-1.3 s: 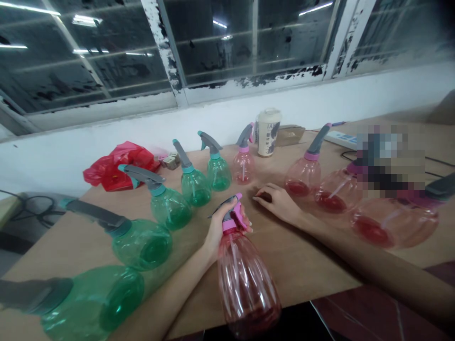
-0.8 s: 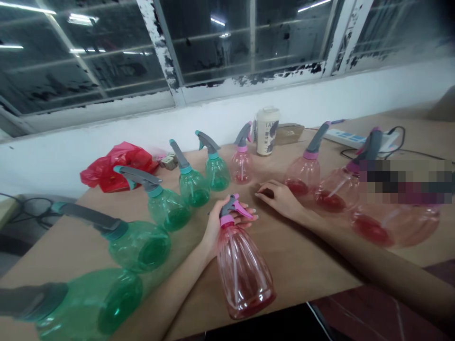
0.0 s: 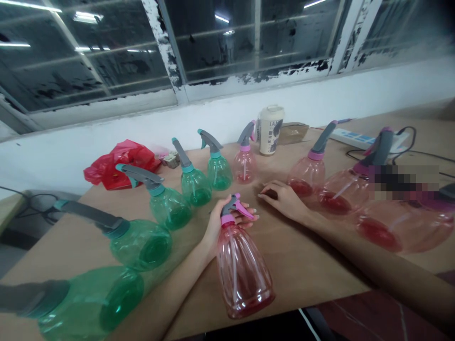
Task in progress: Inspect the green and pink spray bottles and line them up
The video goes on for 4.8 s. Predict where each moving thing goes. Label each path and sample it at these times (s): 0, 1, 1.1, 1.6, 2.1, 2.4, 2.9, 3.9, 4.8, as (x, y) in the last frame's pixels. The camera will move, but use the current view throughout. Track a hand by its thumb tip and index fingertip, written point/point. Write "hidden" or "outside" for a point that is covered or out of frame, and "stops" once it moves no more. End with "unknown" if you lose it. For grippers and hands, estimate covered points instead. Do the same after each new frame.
pink spray bottle: (242, 260) (241, 257) (240, 258) (243, 262) (243, 260) (243, 263) (238, 249) (233, 226) (273, 161)
left hand: (231, 197)/(246, 206) (230, 197)/(246, 203) (230, 196)/(246, 204) (232, 198)/(248, 208) (230, 197)/(249, 206) (232, 198)/(248, 209) (223, 191)/(238, 198) (220, 197)/(223, 180) (265, 238)/(260, 217)
right hand: (262, 195)/(262, 197) (262, 197)/(262, 195) (262, 197)/(262, 194) (262, 197)/(261, 194) (262, 198)/(262, 194) (261, 198)/(262, 194) (258, 201)/(259, 196) (235, 268)/(240, 212) (263, 178)/(280, 161)

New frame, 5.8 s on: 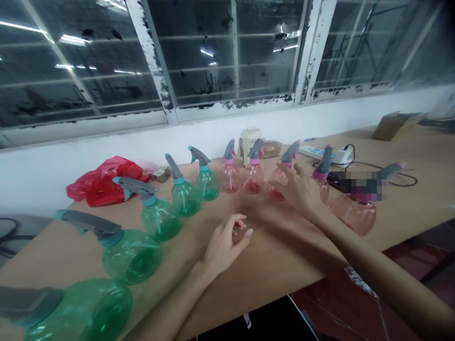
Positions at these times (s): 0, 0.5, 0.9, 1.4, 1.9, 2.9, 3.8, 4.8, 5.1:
pink spray bottle: (283, 175) (280, 184) (241, 215) (243, 217) (238, 230) (230, 250) (232, 261) (231, 266) (228, 269)
left hand: (249, 232)/(247, 221) (247, 228)/(245, 220) (228, 211)/(222, 194) (257, 205)/(246, 175) unknown
right hand: (271, 180)/(278, 164) (268, 187)/(276, 174) (244, 241)/(238, 216) (265, 239)/(256, 221) (257, 242)/(247, 221) (279, 221)/(268, 205) (285, 220)/(278, 211) (305, 183)/(360, 158) unknown

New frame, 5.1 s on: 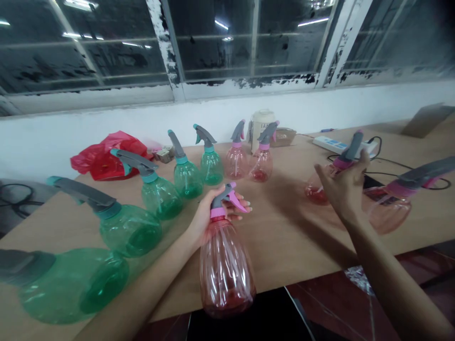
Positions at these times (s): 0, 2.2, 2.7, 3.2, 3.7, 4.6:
pink spray bottle: (225, 255) (220, 248) (224, 260) (222, 216) (273, 180) (294, 166)
pink spray bottle: hidden hidden hidden (295, 222) (326, 223) (340, 216)
left hand: (225, 187)/(243, 197) (221, 183)/(238, 193) (225, 186)/(236, 202) (221, 170)/(230, 169) (290, 156)/(288, 152) (311, 168)/(293, 153)

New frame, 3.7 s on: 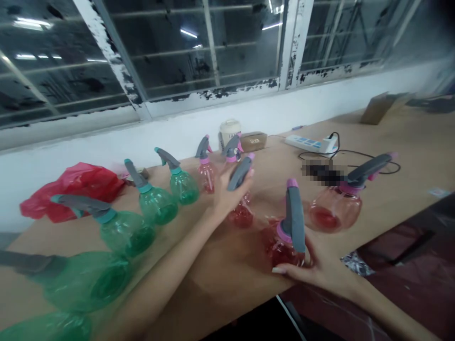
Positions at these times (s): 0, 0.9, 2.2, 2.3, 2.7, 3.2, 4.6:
pink spray bottle: (240, 197) (263, 176) stops
pink spray bottle: (288, 239) (298, 230) (186, 272) (179, 273) (182, 276) (191, 290) (189, 301)
left hand: (250, 173)/(249, 168) (276, 178)/(259, 165) (199, 246)/(195, 222) (189, 241)/(190, 223) (180, 235)/(189, 212) (196, 229)/(207, 225) (194, 229)/(208, 231)
right hand: (277, 266)/(275, 226) (285, 254)/(290, 216) outside/(185, 247) outside/(181, 247) (207, 229)/(206, 227) (217, 231)/(212, 225) (216, 238)/(210, 225)

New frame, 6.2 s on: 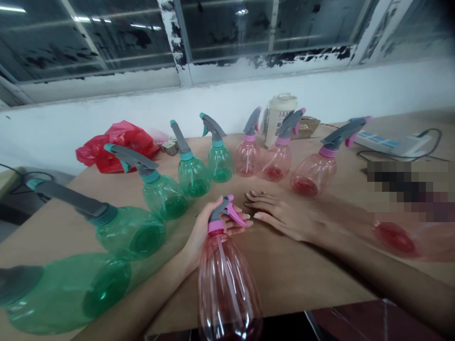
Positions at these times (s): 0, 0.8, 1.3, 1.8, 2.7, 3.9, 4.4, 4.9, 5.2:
pink spray bottle: (227, 275) (220, 278) (227, 274) (226, 280) (222, 233) (370, 196) (369, 182) stops
pink spray bottle: (422, 231) (422, 231) (422, 231) (422, 231) (422, 231) (422, 231) outside outside (432, 250)
left hand: (223, 198)/(240, 208) (223, 199)/(235, 214) (222, 197)/(239, 206) (217, 199)/(225, 212) (212, 227)/(206, 186) (382, 227)/(333, 187) (377, 210)/(336, 179) (374, 206)/(343, 175) (370, 207)/(339, 177)
right hand: (255, 218)/(245, 204) (255, 218)/(246, 206) (257, 215)/(249, 195) (257, 215)/(250, 196) (218, 278)/(229, 216) outside outside (444, 280)/(449, 235) (408, 276)/(419, 229)

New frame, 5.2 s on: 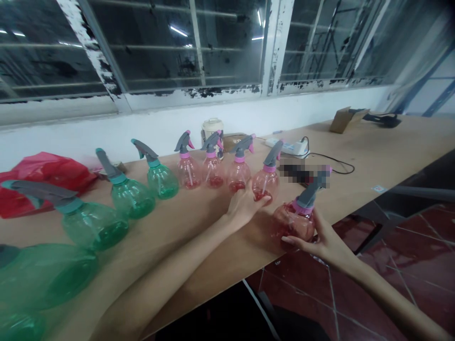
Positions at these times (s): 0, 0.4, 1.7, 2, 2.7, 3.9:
pink spray bottle: (298, 217) (292, 215) (184, 265) (180, 257) (175, 273) (173, 276)
left hand: (270, 198)/(255, 180) (266, 195)/(255, 176) (182, 214)/(185, 192) (168, 213)/(177, 201) (171, 222)/(184, 215) (168, 219)/(182, 218)
right hand: (287, 238)/(292, 205) (282, 235)/(286, 200) (164, 300)/(170, 242) (168, 249)/(171, 241) (198, 215)/(195, 215) (202, 211)/(199, 208)

